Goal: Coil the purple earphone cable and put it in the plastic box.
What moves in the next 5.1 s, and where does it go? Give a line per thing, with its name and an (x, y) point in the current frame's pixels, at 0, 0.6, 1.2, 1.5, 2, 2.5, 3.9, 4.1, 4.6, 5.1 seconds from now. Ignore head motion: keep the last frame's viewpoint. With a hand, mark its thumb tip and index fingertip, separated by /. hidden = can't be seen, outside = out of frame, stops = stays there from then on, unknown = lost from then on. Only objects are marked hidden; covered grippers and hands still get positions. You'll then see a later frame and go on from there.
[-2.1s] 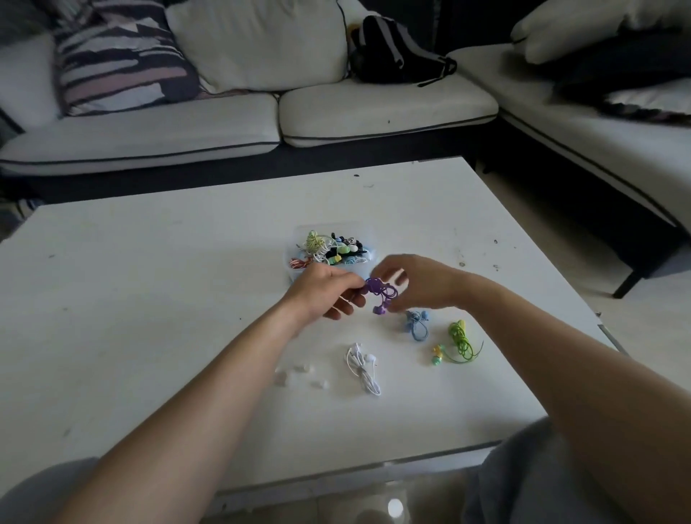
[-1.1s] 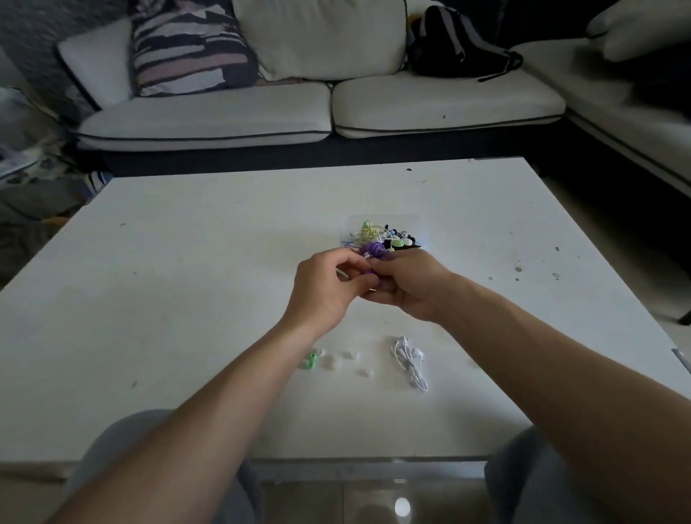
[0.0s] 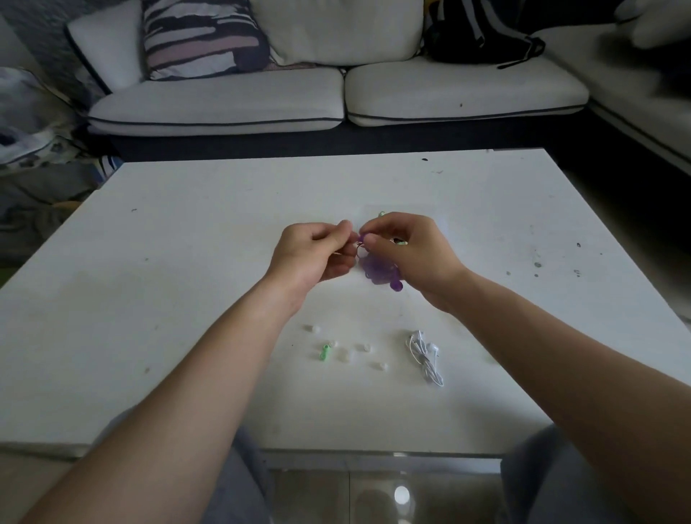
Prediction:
purple earphones: (380, 268) (398, 263) (388, 265) (381, 269) (383, 271) (384, 274) (379, 278) (374, 278) (375, 280) (382, 282)
translucent white ear tip: (312, 328) hidden hidden hidden (360, 236) (362, 237) (367, 242) (364, 239) (365, 241) (369, 247)
left hand: (347, 226)/(353, 242) (313, 326)/(319, 327) (347, 243)/(348, 229) (353, 245)/(353, 232) (356, 245)/(356, 233) (357, 246)/(361, 233) (362, 247)/(366, 235) (357, 244)/(361, 233) (359, 247)/(362, 235) (362, 254)/(366, 241)
right hand: (368, 238)/(363, 239) (387, 228)/(379, 230) (374, 235)/(370, 234) (373, 239)/(368, 237) (373, 240)/(369, 238) (377, 243)/(368, 239) (379, 248)/(374, 243) (374, 246)/(369, 242) (374, 248)/(369, 243) (380, 253)/(373, 245)

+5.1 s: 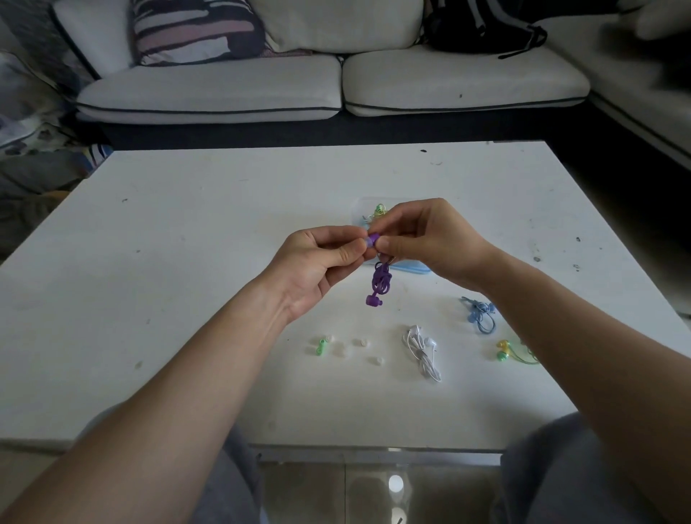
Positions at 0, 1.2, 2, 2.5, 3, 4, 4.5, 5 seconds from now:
purple earphones: (381, 277) (376, 270) (387, 282) (373, 266) (372, 265) (375, 267) (376, 270) (379, 272)
translucent white ear tip: (368, 241) hidden (374, 242) (364, 228) (368, 229) (376, 228) stops
left hand: (361, 248)/(365, 234) (361, 242)/(363, 231) (366, 249)/(368, 237) (356, 234)/(362, 225) (360, 234)/(364, 225) (371, 233)/(370, 222) (369, 235)/(371, 226) (364, 227)/(373, 225)

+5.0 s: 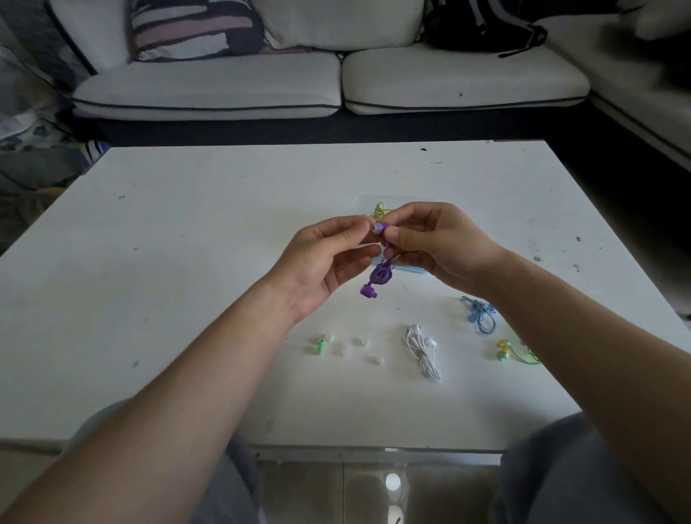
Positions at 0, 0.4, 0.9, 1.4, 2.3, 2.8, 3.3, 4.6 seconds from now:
purple earphones: (380, 271) (377, 248) (380, 265) (389, 277) (378, 263) (379, 256) (400, 275) (381, 271)
translucent white ear tip: (341, 346) (341, 346) (341, 346) (341, 346) (341, 346) hidden hidden (359, 236)
left hand: (365, 226)/(374, 223) (365, 240)/(381, 249) (361, 251)/(356, 253) (371, 262)/(375, 241) (348, 330)/(355, 328) (346, 353)/(357, 343) (349, 352)/(354, 347) (353, 243)/(354, 230)
right hand: (385, 237)/(380, 234) (398, 220)/(397, 220) (389, 235)/(384, 221) (400, 250)/(385, 250) (386, 228)/(381, 240) (397, 228)/(392, 239) (392, 235)/(387, 239) (378, 241)/(371, 238)

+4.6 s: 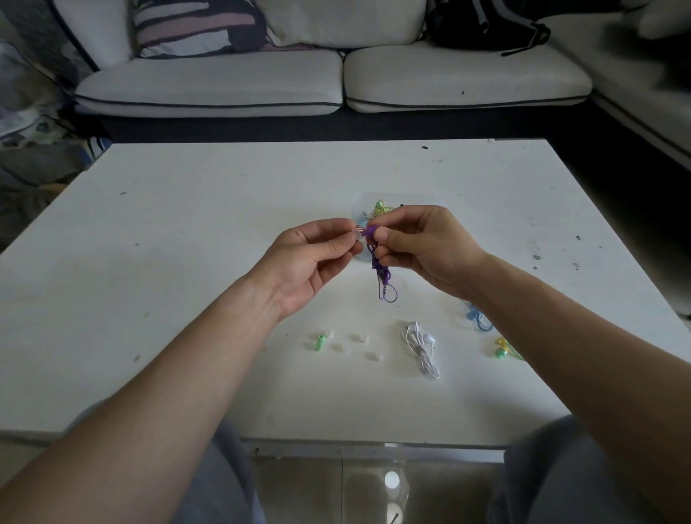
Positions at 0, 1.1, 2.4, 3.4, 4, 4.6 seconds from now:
purple earphones: (380, 267) (379, 277) (382, 281) (384, 282) (391, 281) (376, 240)
translucent white ear tip: (357, 231) (365, 237) (371, 245) (372, 245) (369, 243) hidden
left hand: (352, 239)/(353, 226) (357, 244)/(362, 231) (363, 253)/(367, 240) (364, 252)/(370, 237) (367, 245)/(368, 233) (378, 258)/(378, 243)
right hand: (377, 237)/(370, 234) (377, 241)/(369, 239) (383, 250)/(374, 245) (381, 250)/(371, 243) (380, 247)/(370, 243) (396, 224)/(389, 223)

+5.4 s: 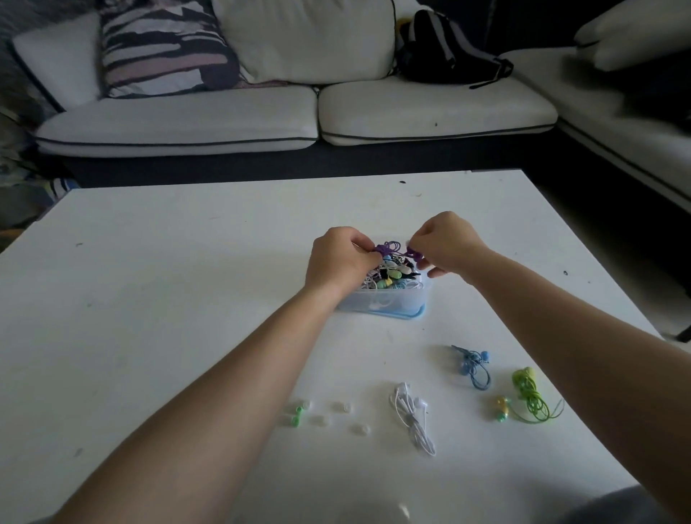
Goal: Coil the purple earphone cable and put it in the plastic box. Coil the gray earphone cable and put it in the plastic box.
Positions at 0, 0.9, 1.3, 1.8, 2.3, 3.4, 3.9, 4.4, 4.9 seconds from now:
purple earphones: (397, 253) (413, 264) (405, 258) stops
blue-gray earphones: (473, 365) (473, 365) (473, 365) (471, 363) (423, 326) (390, 339) (408, 352) (404, 350) (386, 341)
translucent white ear tip: (321, 420) (321, 420) (321, 420) (321, 420) (321, 420) (321, 420) (321, 420) (325, 384) (330, 344)
left hand: (380, 253)/(376, 248) (403, 242)/(399, 261) (380, 240)/(385, 246) (428, 354)/(434, 349) (383, 326)/(385, 317) (342, 315)/(341, 299) (326, 416)/(330, 406) (316, 410)/(334, 416) (324, 323)/(324, 305)
right hand: (417, 244)/(415, 254) (445, 255)/(406, 239) (433, 255)/(411, 245) (463, 359)/(472, 346) (423, 325)/(422, 324) (348, 307)/(348, 305) (364, 326)/(363, 327) (364, 327)/(361, 327) (346, 306)/(342, 309)

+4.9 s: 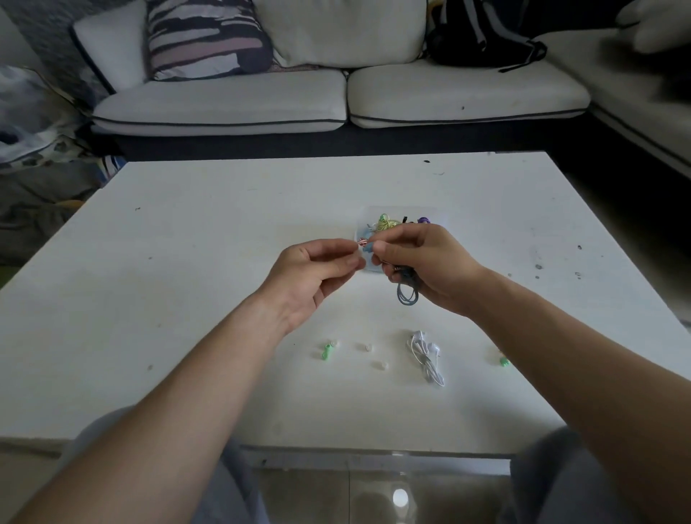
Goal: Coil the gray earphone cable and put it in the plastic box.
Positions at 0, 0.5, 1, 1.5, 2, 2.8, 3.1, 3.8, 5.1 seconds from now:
translucent white ear tip: (358, 286) (365, 245) (365, 248) (368, 253) (368, 258) (372, 263) (373, 261) (373, 263) (376, 251)
left hand: (355, 264)/(355, 249) (358, 255)/(360, 241) (357, 258)/(362, 243) (362, 261)/(365, 246) (363, 265)/(368, 250) (366, 270)/(371, 255) (366, 268)/(371, 253) (368, 271)/(372, 258) (370, 252)/(371, 250)
right hand: (374, 251)/(371, 252) (378, 245)/(373, 248) (377, 248)/(372, 251) (379, 257)/(374, 260) (379, 258)/(372, 263) (384, 263)/(377, 265) (382, 262)/(374, 265) (380, 264)/(378, 265) (381, 254)/(380, 253)

